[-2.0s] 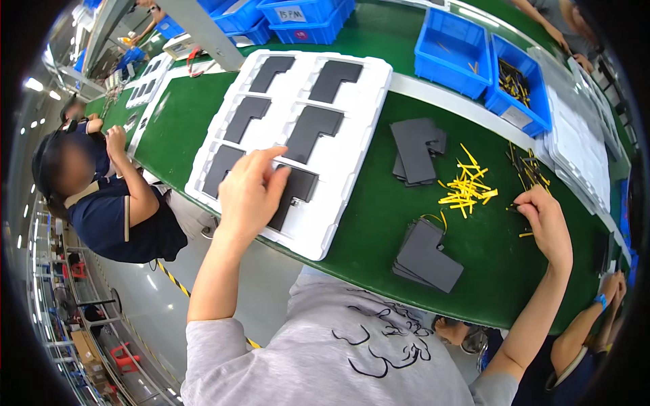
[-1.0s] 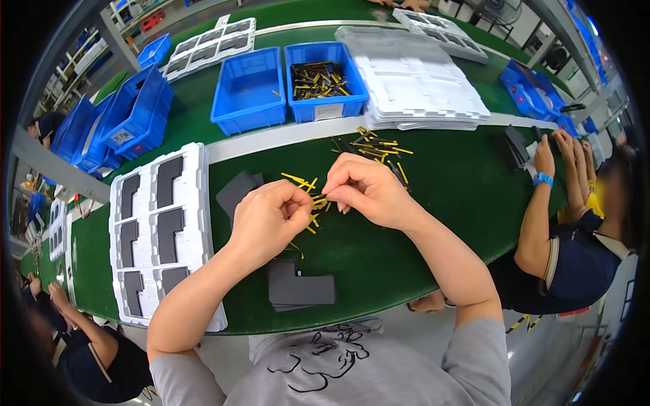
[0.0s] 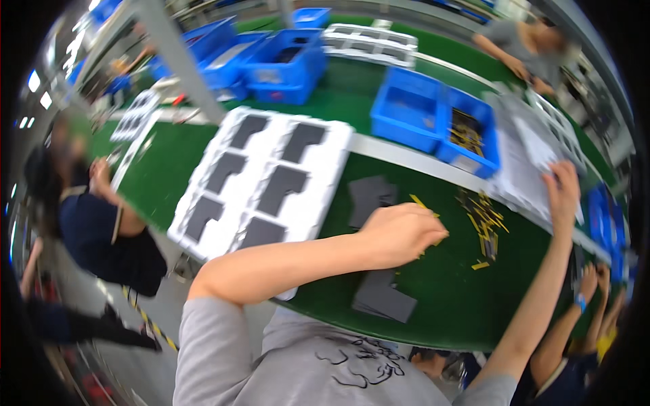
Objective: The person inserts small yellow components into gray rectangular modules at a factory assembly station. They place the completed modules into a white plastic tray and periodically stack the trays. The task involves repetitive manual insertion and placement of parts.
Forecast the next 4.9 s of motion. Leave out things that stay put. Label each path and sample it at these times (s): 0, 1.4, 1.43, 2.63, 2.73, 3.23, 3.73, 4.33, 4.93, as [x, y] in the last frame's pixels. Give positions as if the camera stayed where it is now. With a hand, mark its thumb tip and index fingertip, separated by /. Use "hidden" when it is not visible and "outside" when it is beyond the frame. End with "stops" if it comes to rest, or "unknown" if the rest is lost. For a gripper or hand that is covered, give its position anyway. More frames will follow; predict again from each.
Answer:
white plastic tray: [538, 154] [262, 194] stops
gray L-shaped module: [384, 297] [384, 297] [384, 297] [402, 245] [408, 239] [411, 243] [410, 244] [410, 244] [405, 249]
thin black and yellow strip: hidden [466, 187] [464, 187] [434, 215] [435, 212] [415, 214] [413, 214] [416, 214] hidden
left hand: [438, 236]/[438, 232] [184, 202]/[188, 184] [183, 202]/[188, 185] [405, 224]/[407, 218] [405, 221]/[403, 215] [405, 230]/[399, 220] [405, 230]/[400, 221] [405, 228]/[400, 220] [399, 213]/[405, 202]
right hand: [548, 177]/[553, 169] [460, 210]/[461, 192] [459, 210]/[459, 193] [435, 222]/[432, 213] [435, 220]/[433, 210] [421, 224]/[419, 218] [419, 223]/[417, 219] [419, 221]/[416, 223] [420, 229]/[416, 221]

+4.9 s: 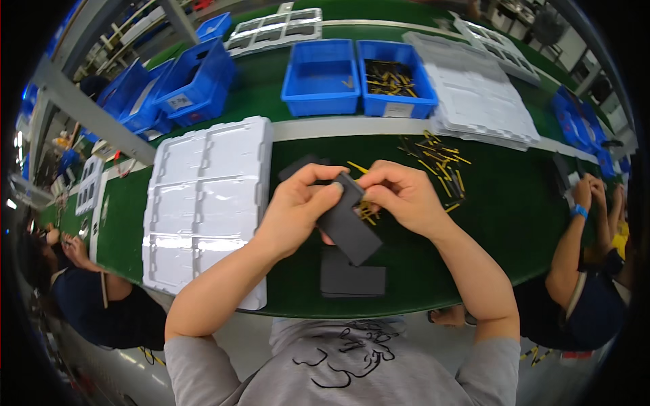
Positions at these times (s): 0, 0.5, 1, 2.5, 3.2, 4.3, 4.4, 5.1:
gray L-shaped module: [347, 221] [217, 149] [232, 147] [224, 148] stops
gray L-shaped module: [351, 277] [351, 277] [351, 277] [352, 277] [351, 219] [351, 223] [346, 222] [346, 233]
thin black and yellow strip: hidden hidden [428, 166] [389, 172] [354, 188] [356, 186] hidden hidden
left hand: [334, 185]/[341, 172] [212, 135]/[216, 119] [223, 136]/[212, 131] [335, 279]/[334, 241] [345, 212]/[336, 207] [342, 210]/[346, 182] [338, 204]/[343, 177] [337, 210]/[345, 181]
right hand: [364, 194]/[357, 187] [444, 200]/[453, 190] [435, 176]/[442, 172] [393, 182]/[383, 174] [363, 194]/[360, 191] [363, 191]/[359, 196] [366, 192]/[357, 193] [366, 208]/[358, 197]

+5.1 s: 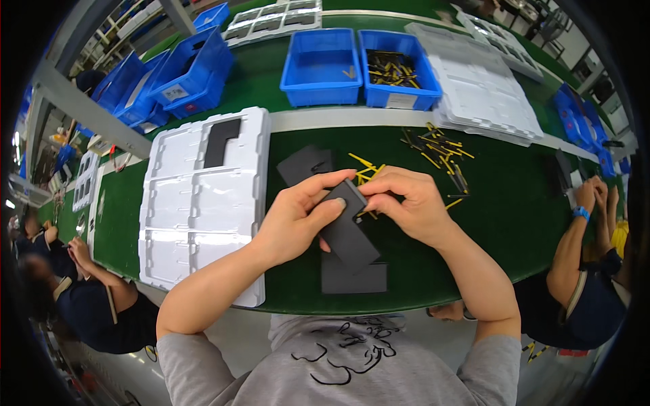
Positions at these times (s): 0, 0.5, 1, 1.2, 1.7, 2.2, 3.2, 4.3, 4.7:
gray L-shaped module: [346, 227] [208, 140] [178, 146] [182, 146] [169, 154] stops
gray L-shaped module: [353, 277] [353, 277] [353, 277] [353, 277] [353, 277] [353, 277] [353, 277] [362, 215] [363, 217]
thin black and yellow strip: hidden hidden hidden hidden hidden [394, 186] [378, 209] [364, 186] [361, 189]
left hand: [337, 204]/[346, 173] [192, 124]/[198, 104] [166, 136]/[161, 137] [172, 137]/[166, 136] [211, 133]/[205, 115] [228, 128]/[225, 110] [365, 215]/[367, 208] [353, 210]/[348, 203] [355, 212]/[349, 205]
right hand: [367, 202]/[360, 190] [459, 200]/[460, 193] [458, 200]/[454, 192] [455, 200]/[454, 193] [440, 186]/[441, 183] [403, 189]/[403, 184] [389, 207]/[390, 199] [371, 192]/[368, 185] [367, 198]/[365, 191]

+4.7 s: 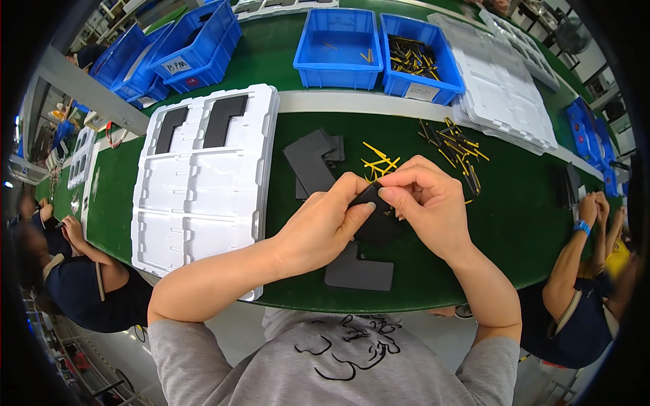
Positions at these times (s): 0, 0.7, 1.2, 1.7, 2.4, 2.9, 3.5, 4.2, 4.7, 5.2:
gray L-shaped module: [377, 214] [377, 219] [370, 217] [366, 222] [151, 180] [163, 175] [156, 183] stops
gray L-shaped module: [357, 271] [357, 271] [357, 271] [357, 271] [357, 271] [357, 271] [357, 271] [359, 271] [359, 223] [367, 220]
thin black and yellow strip: hidden hidden hidden hidden hidden [397, 181] [376, 200] [418, 161] [381, 179] [368, 184]
left hand: [368, 207]/[361, 199] [370, 207]/[361, 199] [360, 192]/[364, 167] [356, 192]/[368, 168] [143, 159]/[140, 151] [148, 159]/[141, 150] [362, 204]/[361, 198] [332, 286]/[343, 237] [354, 212]/[351, 200] [362, 209]/[353, 198]
right hand: [382, 194]/[381, 185] [384, 189]/[387, 195] [395, 185]/[381, 183] [390, 197]/[382, 179] [420, 193]/[425, 190] [416, 179]/[407, 173] [388, 201]/[387, 195] [421, 168]/[412, 157] [389, 188]/[382, 179] [377, 194]/[374, 189]

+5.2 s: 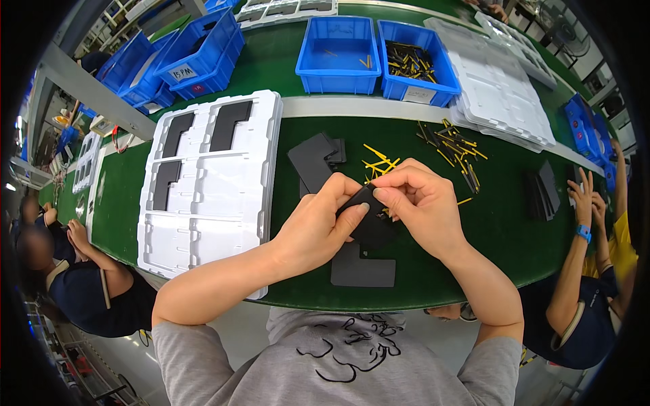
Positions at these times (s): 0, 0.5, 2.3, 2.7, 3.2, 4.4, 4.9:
gray L-shaped module: [369, 217] [368, 222] [161, 234] stops
gray L-shaped module: [362, 269] [362, 269] [362, 269] [362, 269] [361, 270] [364, 225] [360, 230]
thin black and yellow strip: hidden hidden hidden [401, 179] hidden [356, 185] [364, 205]
left hand: [364, 208]/[356, 198] [363, 208]/[360, 195] [150, 216]/[148, 212] [145, 217]/[137, 209] [329, 281]/[332, 234] [346, 205]/[352, 201] [353, 210]/[352, 207]
right hand: [378, 193]/[376, 188] [377, 190]/[377, 197] [399, 175]/[400, 173] [411, 172]/[404, 166] [391, 175]/[396, 171] [376, 195]/[368, 181] [374, 208]/[376, 201]

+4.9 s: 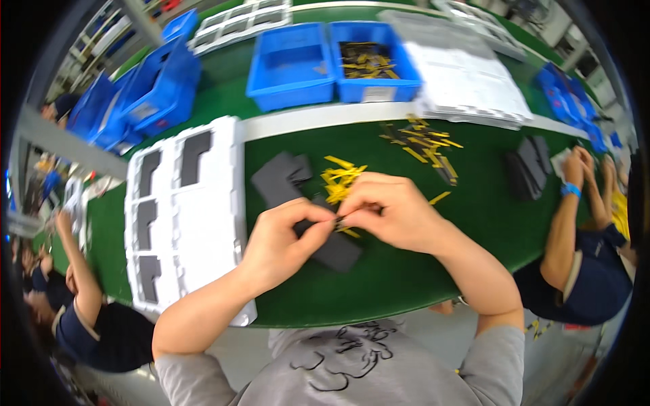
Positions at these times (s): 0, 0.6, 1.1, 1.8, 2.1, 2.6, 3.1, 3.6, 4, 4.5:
gray L-shaped module: [333, 247] [334, 228] [335, 226] [337, 227] [337, 227] [338, 225] [330, 238] [189, 224] [199, 215] [193, 218]
thin black and yellow strip: [336, 219] [360, 173] [358, 181] [339, 193] [339, 197] hidden hidden hidden hidden hidden
thin black and yellow strip: [439, 198] [439, 198] [439, 198] [439, 198] [439, 198] [439, 198] [439, 198] [428, 193] [406, 179] [374, 189]
left hand: [326, 226]/[325, 223] [328, 221]/[332, 195] [327, 223]/[325, 196] [333, 225]/[324, 204] [333, 225]/[324, 203] [328, 224]/[323, 188] [315, 221]/[324, 180] [182, 201]/[181, 188] [191, 194]/[183, 191] [325, 211]/[330, 198]
right hand: [347, 221]/[348, 213] [365, 180]/[354, 172] [363, 191]/[349, 172] [350, 202]/[343, 196] [346, 203]/[347, 204] [346, 202]/[345, 201] [355, 213]/[350, 200] [437, 187]/[441, 183] [417, 182]/[414, 174] [385, 204]/[379, 189]

